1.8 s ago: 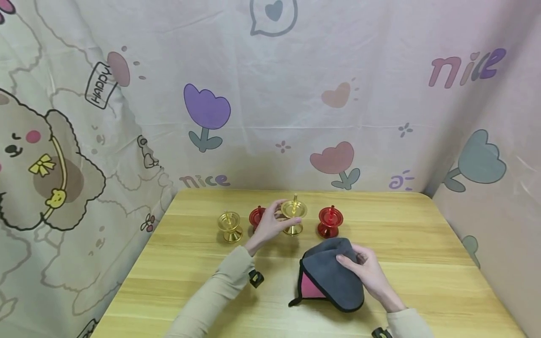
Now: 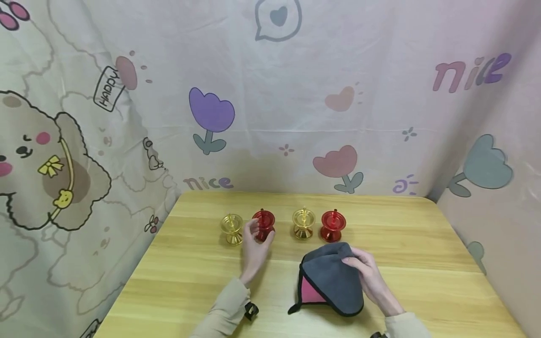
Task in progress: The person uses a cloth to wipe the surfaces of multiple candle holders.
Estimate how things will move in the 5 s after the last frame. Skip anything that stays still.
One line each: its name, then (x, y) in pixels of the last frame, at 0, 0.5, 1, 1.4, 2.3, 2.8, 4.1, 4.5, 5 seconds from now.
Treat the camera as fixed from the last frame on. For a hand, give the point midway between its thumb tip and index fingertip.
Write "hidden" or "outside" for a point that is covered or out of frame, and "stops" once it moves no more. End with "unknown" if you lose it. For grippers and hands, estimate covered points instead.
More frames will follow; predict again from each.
red candle holder: (264, 223) (264, 223) (263, 223) (263, 224) (286, 232) (304, 248) (298, 244) stops
gray and pink cloth: (330, 278) (323, 270) (324, 274) (324, 274) hidden hidden (318, 256) stops
left hand: (261, 228) (255, 226) (258, 222) (258, 221) (287, 224) (308, 242) (307, 241) stops

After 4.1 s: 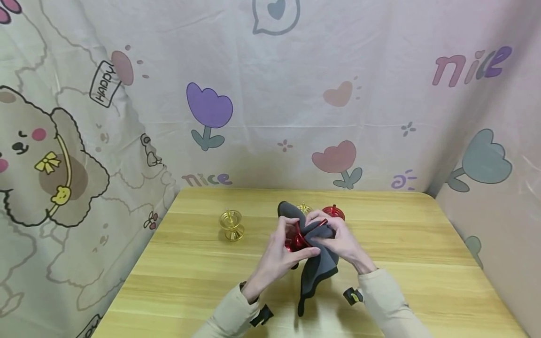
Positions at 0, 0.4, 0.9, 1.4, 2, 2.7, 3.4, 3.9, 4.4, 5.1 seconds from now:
left hand: (305, 237) (305, 237) (303, 239) (302, 239) (303, 242) (303, 241) (302, 241) (296, 236) stops

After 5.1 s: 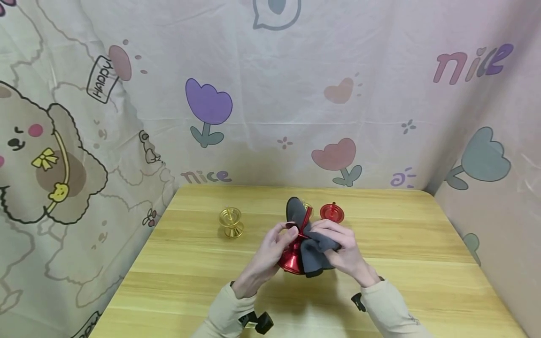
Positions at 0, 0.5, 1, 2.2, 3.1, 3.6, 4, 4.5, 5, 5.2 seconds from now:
red candle holder: (295, 247) (300, 233) (300, 237) (300, 232) (300, 233) stops
gray and pink cloth: (313, 245) (317, 235) (316, 236) (317, 233) (317, 235) stops
right hand: (311, 240) (315, 231) stops

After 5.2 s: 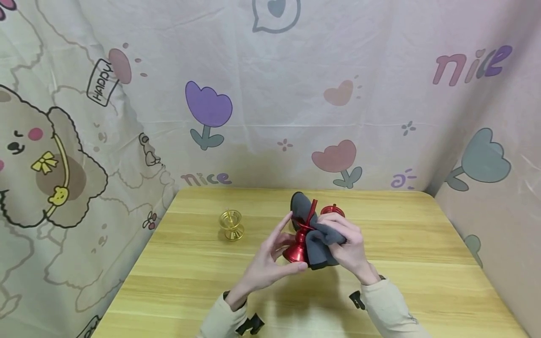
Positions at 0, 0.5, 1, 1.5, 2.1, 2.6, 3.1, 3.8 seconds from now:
gray and pink cloth: (318, 239) (317, 241) (316, 251) (316, 251) (316, 251) (314, 249) stops
right hand: (314, 230) (312, 231) (310, 238) (308, 238) stops

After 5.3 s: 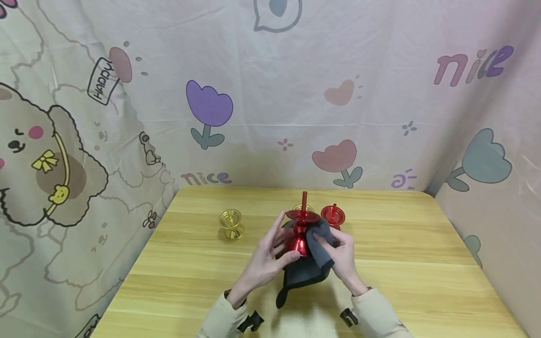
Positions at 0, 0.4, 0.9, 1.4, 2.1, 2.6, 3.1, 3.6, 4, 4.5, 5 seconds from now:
red candle holder: (300, 231) (296, 232) (295, 233) (298, 233) (291, 226) (290, 227) (294, 223) stops
gray and pink cloth: (313, 253) (310, 253) (310, 254) (313, 256) (308, 251) (307, 244) (310, 246) (309, 247) (307, 241) (308, 242) (311, 246)
right hand: (308, 235) (304, 238) (304, 239) (306, 238) (306, 247) (308, 245) (309, 243) (308, 244) (306, 246) (309, 244) (310, 243)

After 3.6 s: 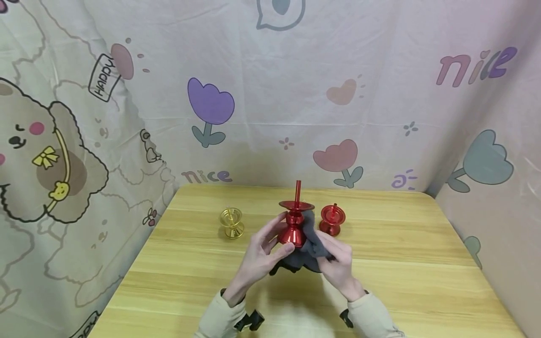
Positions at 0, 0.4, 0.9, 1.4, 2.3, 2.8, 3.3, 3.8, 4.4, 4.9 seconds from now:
left hand: (286, 230) (289, 231) (291, 231) (289, 230) (290, 229) (288, 228) (291, 229) (292, 229) (289, 228) (280, 217)

